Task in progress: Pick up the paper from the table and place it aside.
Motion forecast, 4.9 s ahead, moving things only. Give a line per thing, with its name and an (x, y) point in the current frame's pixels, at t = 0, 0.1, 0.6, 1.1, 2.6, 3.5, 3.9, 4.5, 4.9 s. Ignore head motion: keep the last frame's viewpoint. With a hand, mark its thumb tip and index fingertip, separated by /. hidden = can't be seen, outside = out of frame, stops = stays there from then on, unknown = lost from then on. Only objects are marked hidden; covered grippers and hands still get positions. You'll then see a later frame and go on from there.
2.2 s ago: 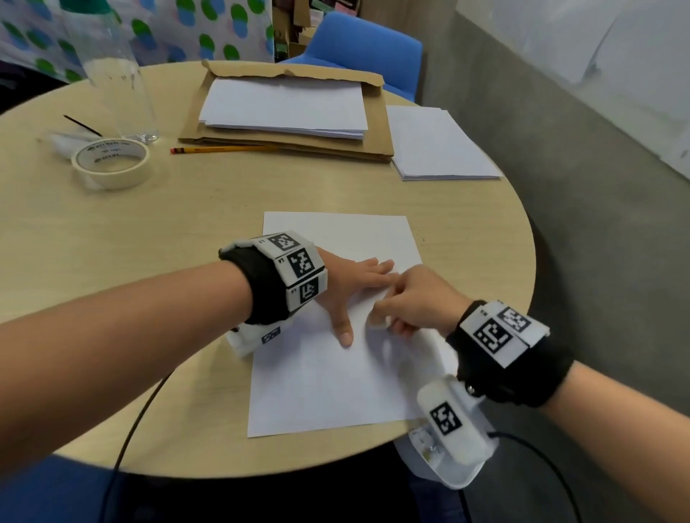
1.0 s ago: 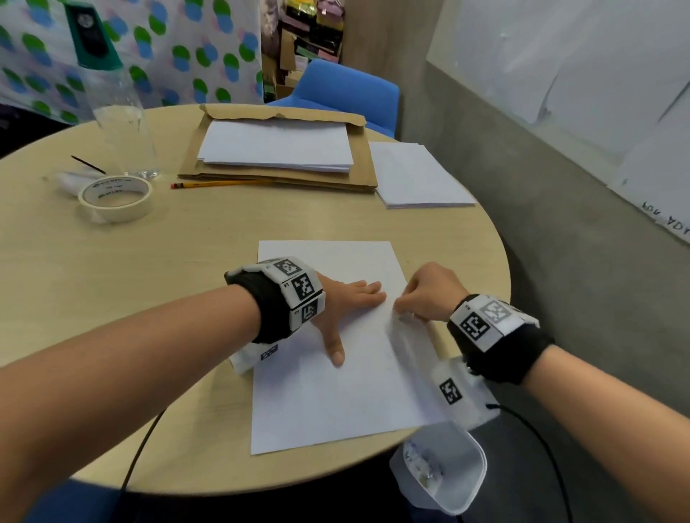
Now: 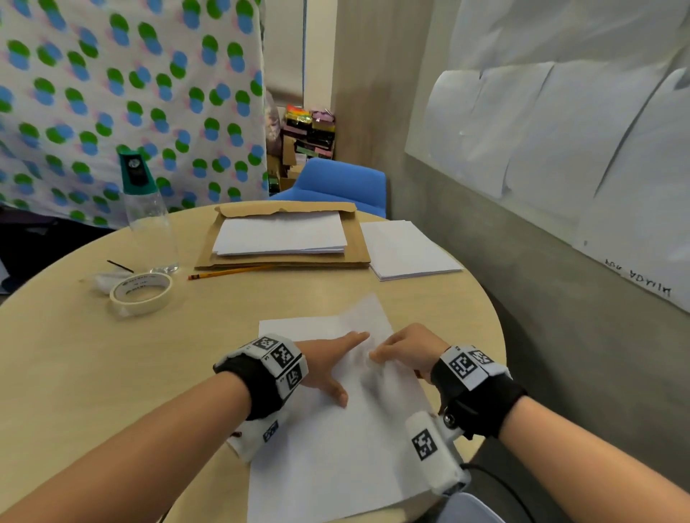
single white paper sheet: (336, 408) (347, 384) (359, 238) (343, 230) (246, 404) stops
small white eraser: (374, 358) (382, 338) (406, 266) (385, 257) (331, 368) hidden hidden hidden hidden
left hand: (349, 397)/(366, 326) (349, 364)/(350, 300) (310, 225)/(308, 223) (299, 213)/(298, 213) (228, 398)/(222, 301) (223, 448)/(239, 351) (222, 448)/(238, 352) (224, 445)/(237, 350) (227, 443)/(239, 349)
right hand: (368, 354)/(375, 359) (373, 339)/(378, 339) (403, 265)/(406, 252) (381, 253)/(386, 250) (324, 371)/(329, 372) (250, 408)/(259, 415) (294, 399)/(302, 407) (270, 429)/(280, 423) (278, 424)/(289, 419)

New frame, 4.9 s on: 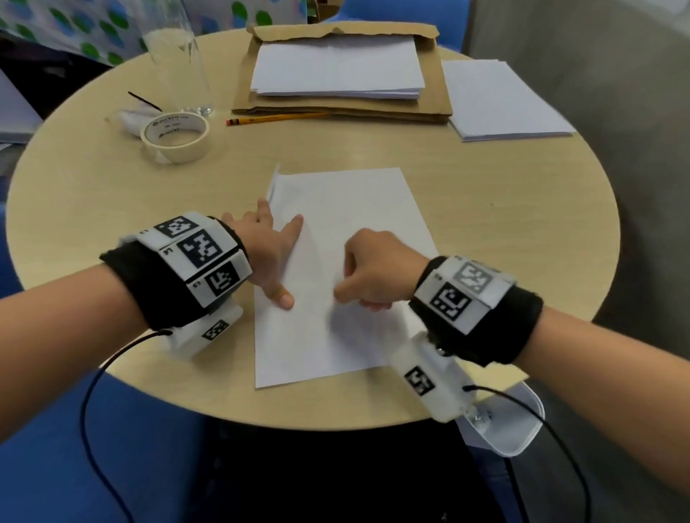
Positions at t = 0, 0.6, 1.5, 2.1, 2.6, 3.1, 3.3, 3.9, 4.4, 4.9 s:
single white paper sheet: (334, 270) (334, 270) (350, 249) (350, 265) (350, 265) (350, 265) (350, 265) (350, 265) (379, 149) outside
small white eraser: hidden hidden hidden (377, 278) hidden hidden hidden (407, 331) (486, 201) (527, 48)
left hand: (292, 303)/(296, 209) (296, 303)/(295, 211) (298, 301)/(296, 207) (337, 336)/(373, 263) (304, 383)/(368, 259) (302, 379)/(367, 258) (307, 382)/(368, 258) (287, 214)/(246, 190) (293, 92)/(305, 91) outside
right hand: (348, 292)/(363, 289) (415, 298)/(430, 307) (352, 328)/(366, 315) (369, 278)/(378, 273) (403, 330)/(409, 327) (365, 337)/(370, 338) (399, 336)/(403, 345) (398, 333)/(393, 324) (468, 176)/(467, 179) (485, 40)/(497, 24)

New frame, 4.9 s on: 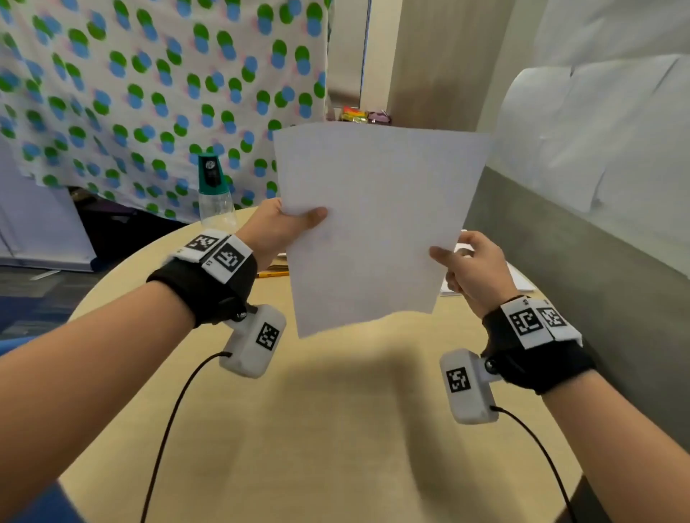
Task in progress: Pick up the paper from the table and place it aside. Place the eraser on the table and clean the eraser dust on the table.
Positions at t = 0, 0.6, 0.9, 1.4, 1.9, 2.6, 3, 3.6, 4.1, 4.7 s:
single white paper sheet: (375, 221) (363, 199) (358, 183) (234, 320) (152, 390) (133, 358) (133, 358) (133, 358) (156, 400) (98, 399)
small white eraser: (464, 253) hidden hidden hidden (416, 360) (353, 302) (323, 280) (313, 274) stops
left hand: (325, 207)/(330, 205) (313, 187)/(326, 186) (312, 178)/(326, 176) (174, 289)/(185, 277) (103, 339)/(104, 300) (361, 310)/(356, 310) (324, 278)/(315, 285) (278, 336)/(242, 321) (238, 324)/(247, 297) (194, 303)/(192, 310)
right hand: (435, 246)/(443, 236) (432, 318)/(384, 304) (399, 327)/(353, 321) (427, 333)/(418, 333) (410, 373)/(407, 360) (366, 304)/(358, 305) (415, 320)/(404, 326) (387, 350)/(384, 337) (309, 360)/(318, 327) (242, 377)/(262, 330)

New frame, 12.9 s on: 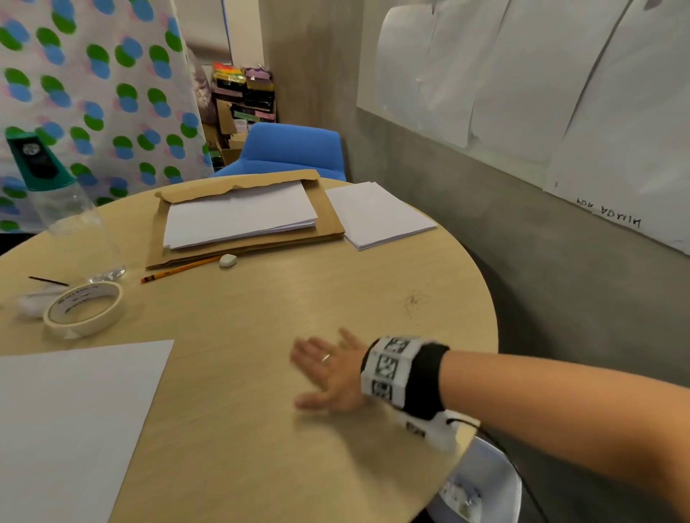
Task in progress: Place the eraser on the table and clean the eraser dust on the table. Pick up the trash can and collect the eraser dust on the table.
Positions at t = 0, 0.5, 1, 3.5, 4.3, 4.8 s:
white plastic trash can: (478, 487) (478, 487) (478, 487) (498, 388) (513, 377) (522, 361)

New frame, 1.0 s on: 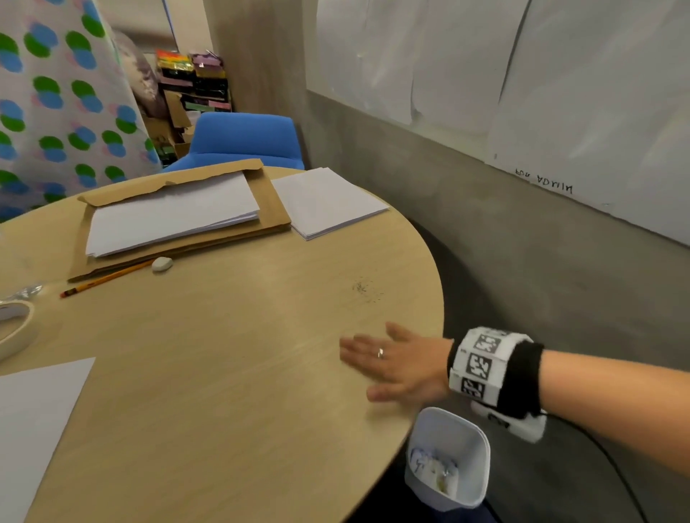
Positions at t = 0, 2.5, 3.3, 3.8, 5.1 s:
white plastic trash can: (447, 460) (461, 363) (471, 352) (478, 336) (466, 344)

